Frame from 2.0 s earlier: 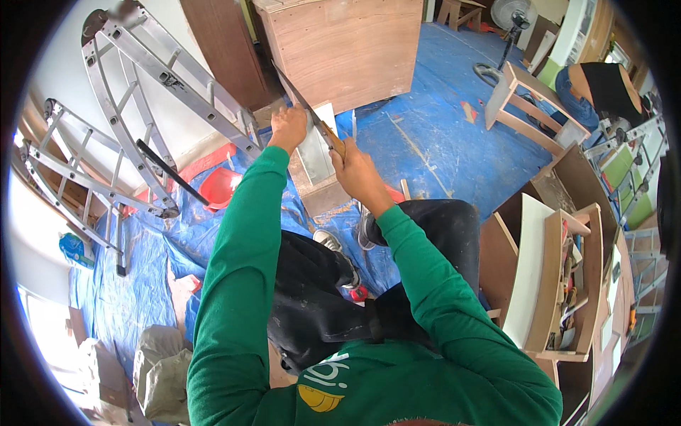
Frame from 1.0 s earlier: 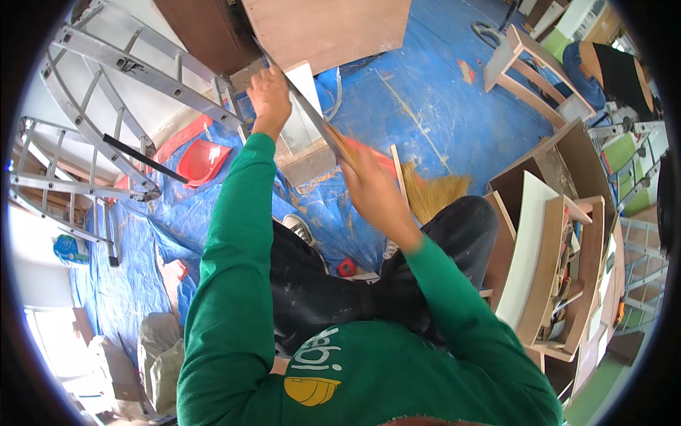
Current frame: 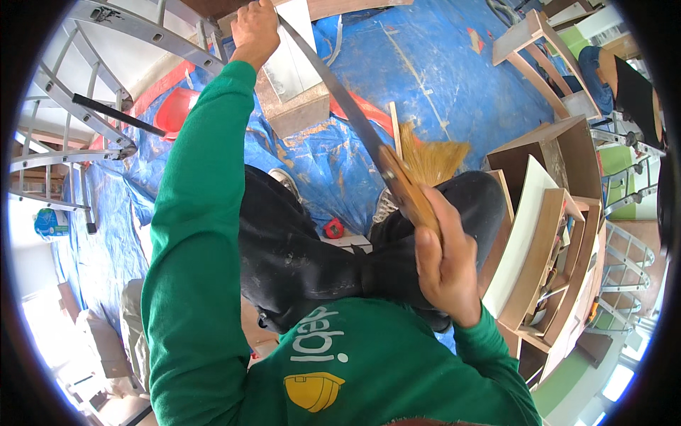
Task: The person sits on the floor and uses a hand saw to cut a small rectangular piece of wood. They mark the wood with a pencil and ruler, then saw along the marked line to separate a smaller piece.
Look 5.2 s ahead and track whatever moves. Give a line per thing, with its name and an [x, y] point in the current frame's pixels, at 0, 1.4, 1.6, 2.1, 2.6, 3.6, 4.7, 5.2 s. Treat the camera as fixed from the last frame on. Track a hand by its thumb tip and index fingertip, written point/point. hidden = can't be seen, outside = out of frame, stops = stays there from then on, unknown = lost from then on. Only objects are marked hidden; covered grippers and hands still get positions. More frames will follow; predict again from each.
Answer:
hand saw with wooden handle: [363, 128] [320, 56] [304, 34] [294, 31] [304, 38] [357, 116] [354, 119] [329, 95]
left hand: [272, 34]/[261, 9] [276, 33]/[268, 4] [276, 31]/[268, 2] [272, 33]/[261, 5] [273, 32]/[263, 4] [263, 27]/[258, 6] [261, 22]/[258, 4] [259, 28]/[255, 5]
right hand: [419, 226]/[427, 184] [341, 94]/[349, 79] [324, 75]/[337, 69] [318, 70]/[328, 63] [331, 79]/[337, 66] [399, 194]/[406, 161] [403, 199]/[406, 167] [371, 159]/[378, 131]

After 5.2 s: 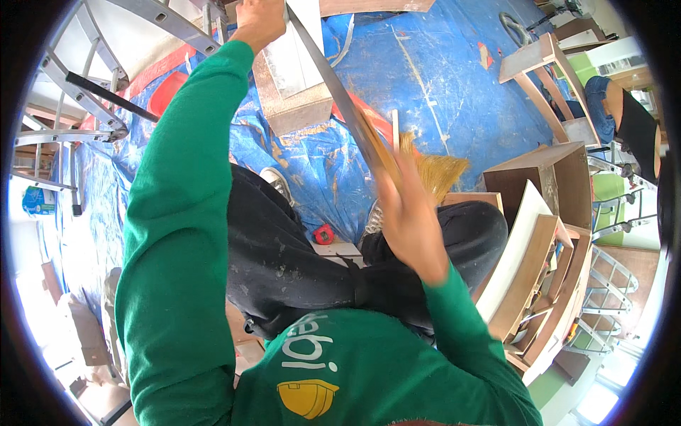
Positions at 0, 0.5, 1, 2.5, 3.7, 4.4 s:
hand saw with wooden handle: [345, 104] [329, 54] [313, 30] [337, 53] [325, 48] [327, 54]
left hand: [274, 17]/outside [278, 14]/outside [286, 11]/outside outside outside [313, 3]/outside
right hand: [381, 180]/[391, 151] [351, 103]/[360, 89] [338, 76]/[343, 62] [357, 106]/[368, 90] [347, 98]/[358, 84] [350, 106]/[362, 89]

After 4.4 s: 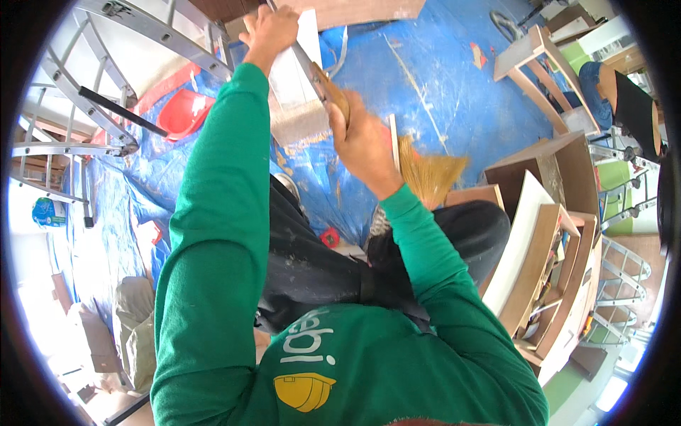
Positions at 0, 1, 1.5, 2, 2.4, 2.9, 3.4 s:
hand saw with wooden handle: [309, 67] [345, 136] [321, 90] [330, 91] [358, 138] [366, 162] [354, 139]
small rectangular wood piece: hidden [288, 13] [297, 15] [301, 20] hidden hidden hidden
left hand: [296, 22]/[297, 17] [289, 17]/[287, 12] [296, 17]/[286, 9] [309, 23]/[291, 11] [302, 12]/[282, 5] stops
right hand: [334, 110]/[344, 95] [383, 212]/[393, 188] [343, 149]/[355, 127] [349, 148]/[360, 131] [391, 207]/[401, 184] [399, 236]/[408, 210] [389, 210]/[398, 190]

